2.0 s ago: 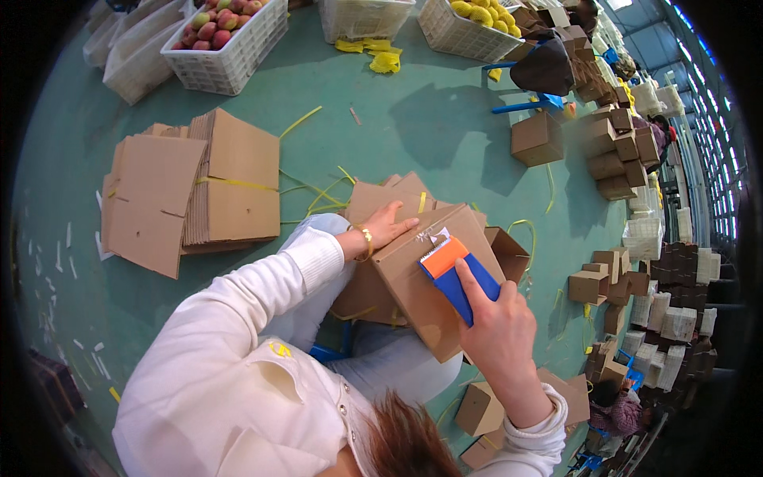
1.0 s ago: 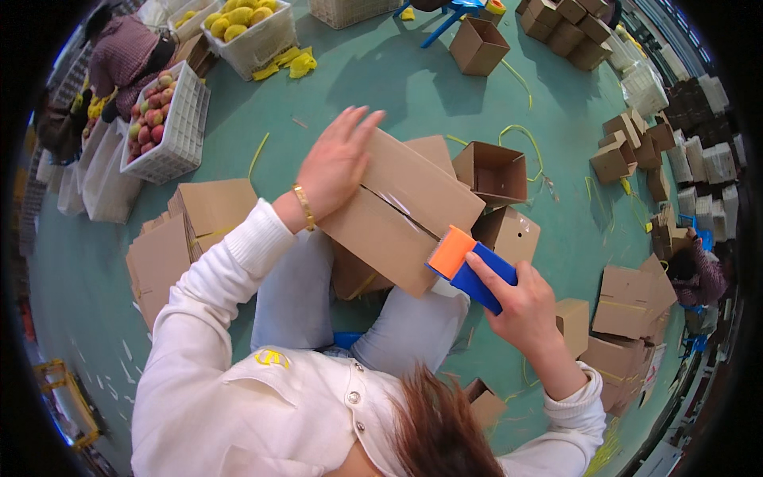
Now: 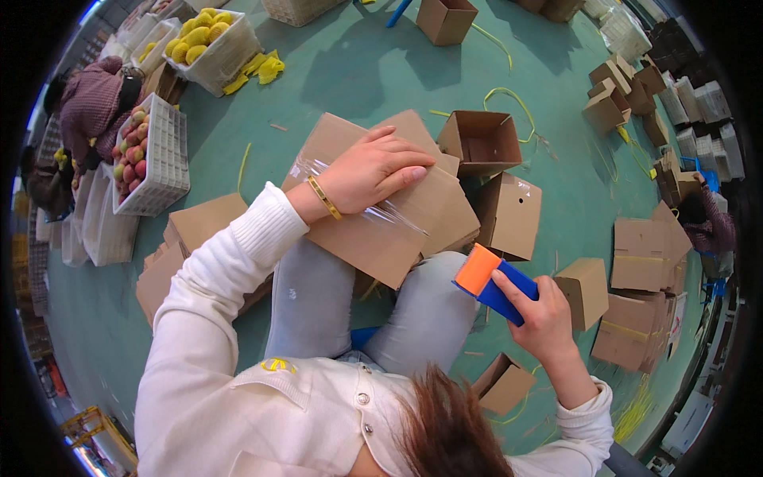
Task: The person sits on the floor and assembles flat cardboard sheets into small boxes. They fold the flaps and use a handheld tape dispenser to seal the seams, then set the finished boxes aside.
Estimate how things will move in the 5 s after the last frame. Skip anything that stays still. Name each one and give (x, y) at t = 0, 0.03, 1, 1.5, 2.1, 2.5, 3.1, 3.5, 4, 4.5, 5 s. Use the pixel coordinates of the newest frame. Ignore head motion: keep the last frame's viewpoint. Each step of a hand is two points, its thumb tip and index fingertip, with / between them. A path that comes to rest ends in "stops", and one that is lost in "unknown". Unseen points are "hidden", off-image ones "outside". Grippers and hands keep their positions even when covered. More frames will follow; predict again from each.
orange and blue tape dispenser: (495, 281) (496, 283) (438, 225) (474, 194) (511, 160) (444, 189) (452, 170) (446, 188) (474, 170) (440, 171) (426, 140)
brown cardboard box: (370, 203) (370, 203) (402, 172) (410, 196) (457, 3) (475, 78) stops
brown cardboard box: (441, 209) (441, 209) (441, 209) (441, 209) (441, 209) (376, 208) (369, 212) (368, 207) (404, 251) (374, 268) (383, 283)
left hand: (418, 175)/(430, 163) (416, 176)/(429, 162) (418, 169)/(429, 152) (365, 127)/(363, 80) (334, 107)/(308, 91) (327, 224)/(318, 219) (338, 248)/(337, 242) (343, 221)/(335, 202) (367, 310)/(380, 282) (423, 179)/(402, 139) (363, 195)/(363, 145)
right hand: (514, 311)/(495, 274) (517, 311)/(497, 274) (457, 236)/(452, 222) (442, 268)/(435, 242) (510, 176)/(525, 145) (436, 205)/(454, 176) (435, 207)/(447, 168) (429, 206)/(423, 195) (466, 192)/(444, 182) (412, 213)/(419, 197) (396, 163)/(402, 157)

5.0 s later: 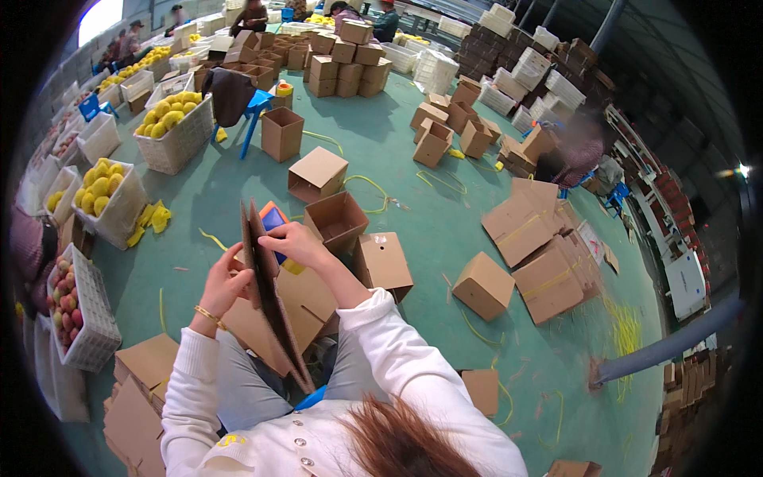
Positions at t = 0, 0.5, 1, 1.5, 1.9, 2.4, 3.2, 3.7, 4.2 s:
orange and blue tape dispenser: (274, 223) (316, 238) (335, 258) (316, 276) (324, 243) (263, 249) (277, 263) (282, 260) (297, 257)
brown cardboard box: (272, 298) (238, 318) (260, 335) (261, 347) (266, 346) (258, 332) (258, 340) (255, 331) (258, 333)
left hand: (249, 270)/(240, 242) (206, 294)/(207, 286) (242, 312)/(241, 292) (284, 318)/(274, 326) (297, 324)/(289, 322) (289, 331)/(302, 317) (248, 385)/(248, 380) (238, 367)/(234, 347) (248, 335)/(213, 307)
right hand: (261, 242)/(266, 242) (312, 272)/(325, 270) (317, 288)/(332, 288) (294, 334)/(317, 315) (325, 282)/(320, 269) (278, 275)/(273, 271) (288, 297)/(286, 294) (290, 294)/(285, 290) (302, 291)/(296, 283)

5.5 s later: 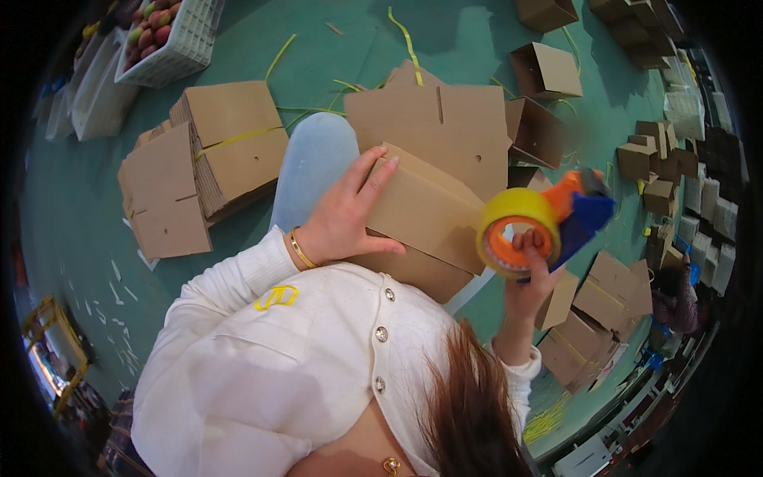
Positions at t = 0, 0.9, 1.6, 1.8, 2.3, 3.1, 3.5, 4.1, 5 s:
orange and blue tape dispenser: (546, 223) (540, 218) (460, 263) (464, 262) (463, 250) (426, 225) (428, 223) (422, 220) (496, 284)
brown cardboard box: (423, 224) (425, 219) (417, 213) (421, 218) (404, 209) (419, 206) (426, 202) (424, 201) (427, 218)
left hand: (398, 253)/(395, 159) (409, 203)/(417, 139) (398, 166)/(410, 126) (388, 182)/(399, 149) (425, 212)/(433, 218) (365, 158)/(372, 167) (384, 169)/(374, 154) (397, 162)/(393, 143) (367, 158)/(369, 144)
right hand: (526, 247)/(541, 224) (510, 230)/(540, 220) (462, 274)/(465, 275) (467, 273)/(471, 273) (462, 273)/(469, 260) (460, 264)/(420, 221) (456, 263)/(422, 215) (441, 256)/(424, 214) (508, 309)/(502, 288)

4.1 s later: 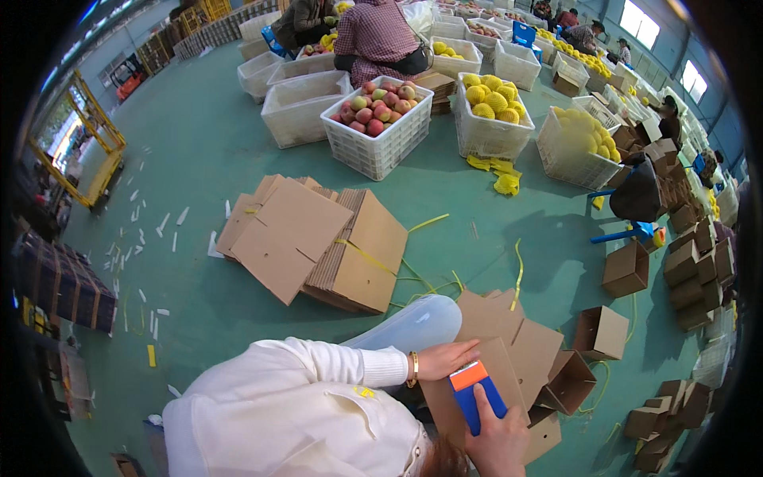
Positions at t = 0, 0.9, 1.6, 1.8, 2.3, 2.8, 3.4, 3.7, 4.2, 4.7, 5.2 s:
orange and blue tape dispenser: (477, 394) (487, 468) (496, 453) (501, 463) (478, 442) (482, 444) (566, 435) (507, 404) (488, 402) (496, 417) (518, 407)
brown cardboard box: (475, 388) (464, 390) (460, 387) (459, 378) (452, 378) (453, 380) (612, 328) (604, 280) stops
brown cardboard box: (510, 336) (510, 336) (510, 336) (510, 336) (510, 336) (510, 336) (488, 361) (482, 355) (483, 350) (499, 362) (506, 366)
left hand: (475, 353)/(475, 340) (463, 339)/(464, 332) (458, 330)/(452, 336) (459, 322)/(456, 329) (452, 325)/(455, 325) (460, 345)/(459, 337) (481, 301)/(477, 289) (448, 329)/(447, 318) (460, 303)/(473, 280) (478, 330)/(484, 324) (442, 416)/(476, 397)
right hand: (471, 424)/(482, 389) outside/(492, 470) (498, 475)/(499, 450) outside/(506, 462) (472, 439)/(476, 430) (466, 426)/(469, 423) (546, 439)/(575, 429) (488, 408)/(515, 404) (475, 398)/(498, 394) (493, 410)/(500, 401) (489, 400)/(513, 388)

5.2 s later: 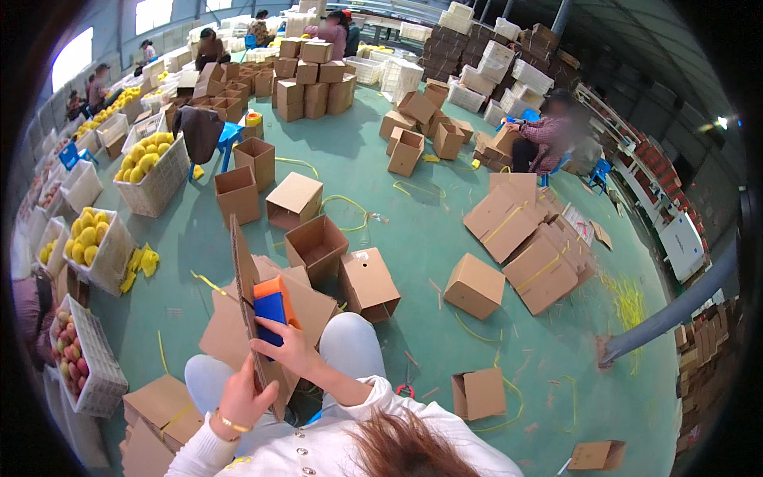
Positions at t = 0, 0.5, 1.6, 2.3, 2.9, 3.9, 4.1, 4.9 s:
orange and blue tape dispenser: (273, 314) (300, 316) (313, 259) (326, 235) (305, 257) (237, 205) (252, 251) (261, 242)
brown cardboard box: (254, 316) (283, 325) (261, 319) (255, 321) (260, 317) (264, 319) (260, 330) (259, 321)
left hand: (272, 386)/(257, 353) (259, 367)/(238, 342) (225, 362)/(211, 324) (211, 310)/(221, 281) (207, 290)/(209, 264) (283, 335)/(282, 316) (280, 338)/(282, 323) (263, 335)/(229, 296)
right hand: (252, 344)/(258, 316) (286, 357)/(287, 330) (294, 285)/(295, 267) (293, 267)/(311, 255) (286, 293)/(297, 290) (254, 248)/(247, 241) (268, 283)/(259, 278) (268, 273)/(260, 265)

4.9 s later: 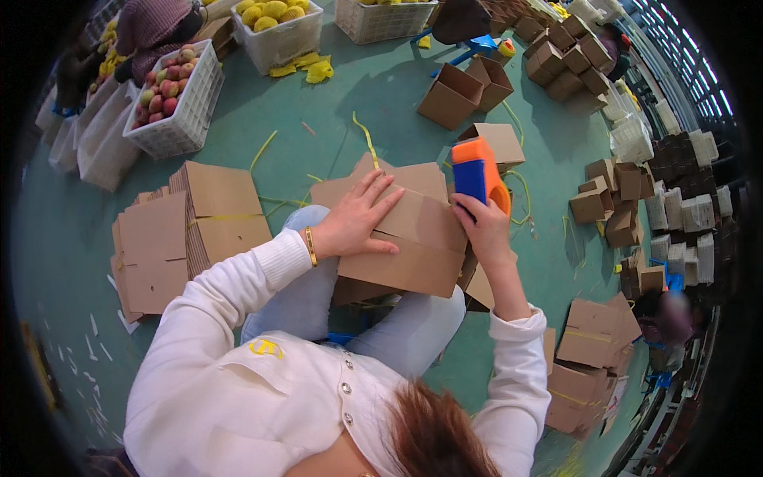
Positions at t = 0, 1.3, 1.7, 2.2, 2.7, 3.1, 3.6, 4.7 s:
orange and blue tape dispenser: (478, 179) (492, 185) (467, 218) (441, 245) (438, 233) (440, 230) (415, 209) (414, 203)
brown cardboard box: (405, 238) (404, 237) (398, 240) (396, 240) (379, 234) (379, 234) (396, 227) (400, 219)
left hand: (395, 251)/(401, 190) (395, 241)/(415, 197) (400, 216)/(413, 202) (399, 198)/(413, 177) (397, 197)/(401, 207) (354, 175)/(359, 185) (353, 173)/(357, 183) (409, 146)/(409, 142)
right hand: (456, 210)/(457, 195) (485, 200)/(521, 182) (465, 249)/(498, 209) (448, 270)/(446, 238) (450, 263)/(442, 225) (459, 263)/(440, 224) (447, 241)/(413, 198) (443, 236)/(414, 190)

